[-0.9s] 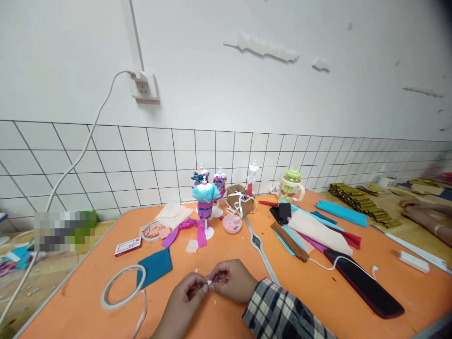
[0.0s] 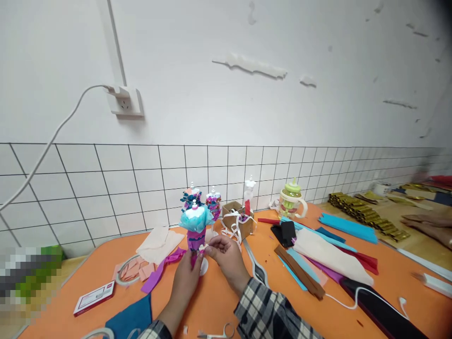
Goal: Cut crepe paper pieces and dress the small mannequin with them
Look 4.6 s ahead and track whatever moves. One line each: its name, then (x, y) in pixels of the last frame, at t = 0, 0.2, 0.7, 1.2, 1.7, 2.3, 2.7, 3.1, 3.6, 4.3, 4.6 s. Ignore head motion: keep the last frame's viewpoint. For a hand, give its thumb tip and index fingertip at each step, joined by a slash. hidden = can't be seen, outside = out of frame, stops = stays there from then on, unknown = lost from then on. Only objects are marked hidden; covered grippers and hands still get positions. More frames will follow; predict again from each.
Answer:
small mannequin in turquoise and purple dress: (196, 234) (195, 230) (204, 235) (205, 235) (208, 235) (205, 237) (204, 236) (204, 235) (203, 238) stops
tiny pale pink paper decoration: (203, 248) (200, 241) (203, 235) (206, 232) (213, 230) (207, 233) (205, 231) (207, 235) hidden hidden hidden
left hand: (201, 254)/(201, 252) (201, 252)/(204, 260) (208, 258)/(210, 270) (209, 261)/(210, 271) (211, 263)/(213, 274) (210, 262)/(212, 272) (209, 261)/(211, 272) (205, 259)/(208, 264) (204, 258)/(204, 261) (152, 306)/(157, 293) (144, 324)/(146, 315)
right hand: (203, 250)/(207, 247) (202, 243)/(205, 241) (206, 235)/(207, 235) (208, 233)/(209, 235) (212, 232)/(216, 234) (212, 236)/(210, 235) (211, 238)/(208, 235) (224, 239)/(216, 236) outside/(220, 330) (236, 312)/(234, 313) (242, 321)/(240, 320)

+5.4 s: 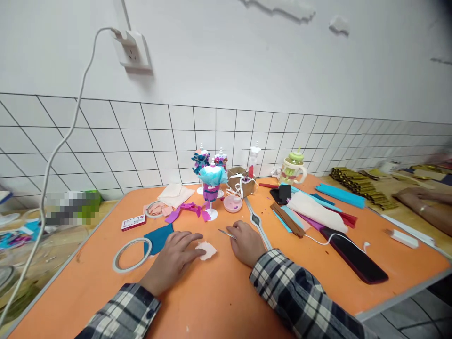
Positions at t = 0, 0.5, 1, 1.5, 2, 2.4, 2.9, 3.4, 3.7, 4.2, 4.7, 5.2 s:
small pale pink crepe paper piece: (206, 250) (208, 263) (208, 262) (208, 264) (208, 264) (213, 263) (211, 264) (209, 266) (210, 264) (208, 258) (206, 253) (204, 247)
left hand: (195, 252)/(205, 254) (206, 271)/(208, 268) (205, 268)/(206, 272) (205, 266)/(208, 267) (205, 266)/(205, 266) (208, 265)/(209, 269) (209, 265)/(209, 269) (205, 265)/(208, 268) (207, 265)/(211, 265) (207, 264)/(209, 268) (202, 256)/(203, 260) (201, 251)/(202, 255)
right hand: (233, 239)/(228, 234) (215, 269)/(215, 269) (213, 266)/(213, 268) (213, 264)/(214, 266) (213, 266)/(216, 267) (213, 266)/(214, 264) (212, 264)/(216, 266) (211, 266)/(213, 265) (212, 264)/(213, 263) (211, 266)/(212, 265) (235, 240)/(235, 239) (237, 241)/(233, 243)

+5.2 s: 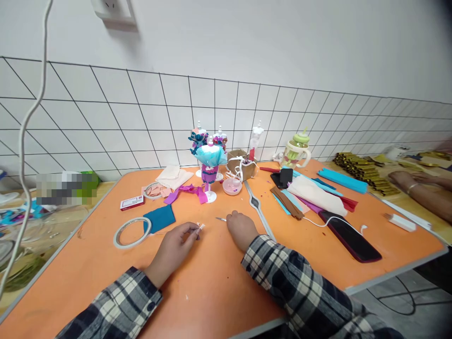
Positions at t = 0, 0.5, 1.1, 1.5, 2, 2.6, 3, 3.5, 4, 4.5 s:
small pale pink crepe paper piece: (201, 227) (195, 222) (202, 228) (203, 230) (203, 230) (204, 232) (205, 232) (204, 232) (204, 233) (206, 237)
small silver scissors: (223, 219) (215, 230) (210, 241) (211, 241) (212, 242) (213, 244) (212, 244) (212, 245) stops
left hand: (198, 231)/(200, 234) (194, 224)/(194, 228) (200, 233)/(202, 238) (200, 233)/(203, 237) (201, 235)/(202, 240) (201, 235)/(203, 241) (200, 236)/(203, 239) (201, 237)/(204, 239) (201, 238)/(204, 239) (203, 240)/(204, 243)
right hand: (235, 222)/(231, 224) (212, 247)/(217, 232) (206, 260)/(211, 244) (209, 259)/(212, 247) (208, 260)/(213, 250) (208, 260)/(213, 251) (208, 260)/(213, 251) (208, 262)/(213, 252) (209, 264)/(214, 253) (211, 264)/(216, 255)

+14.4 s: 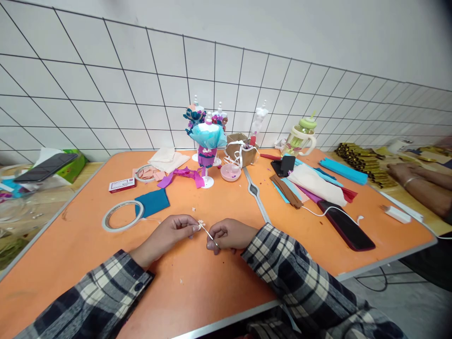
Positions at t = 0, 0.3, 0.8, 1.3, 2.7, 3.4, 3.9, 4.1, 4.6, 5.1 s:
small silver scissors: (211, 237) (212, 237) (212, 237) (216, 216) (219, 208) (219, 208) (219, 208) (219, 208) (219, 208) (225, 211)
left hand: (202, 227)/(197, 235) (201, 227)/(198, 233) (202, 227)/(198, 233) (199, 219)/(200, 223) (198, 218)/(202, 215) (201, 226)/(202, 231) (201, 224)/(203, 218) (206, 235)/(206, 231) (204, 231)/(207, 233) (198, 219)/(199, 224)
right hand: (205, 249)/(209, 248) (205, 250)/(211, 248) (206, 249)/(211, 250) (213, 230)/(217, 221) (191, 228)/(194, 231) (203, 236)/(202, 232) (204, 226)/(204, 225) (208, 232)/(204, 232) (216, 220)/(217, 219) (236, 225)/(231, 219)

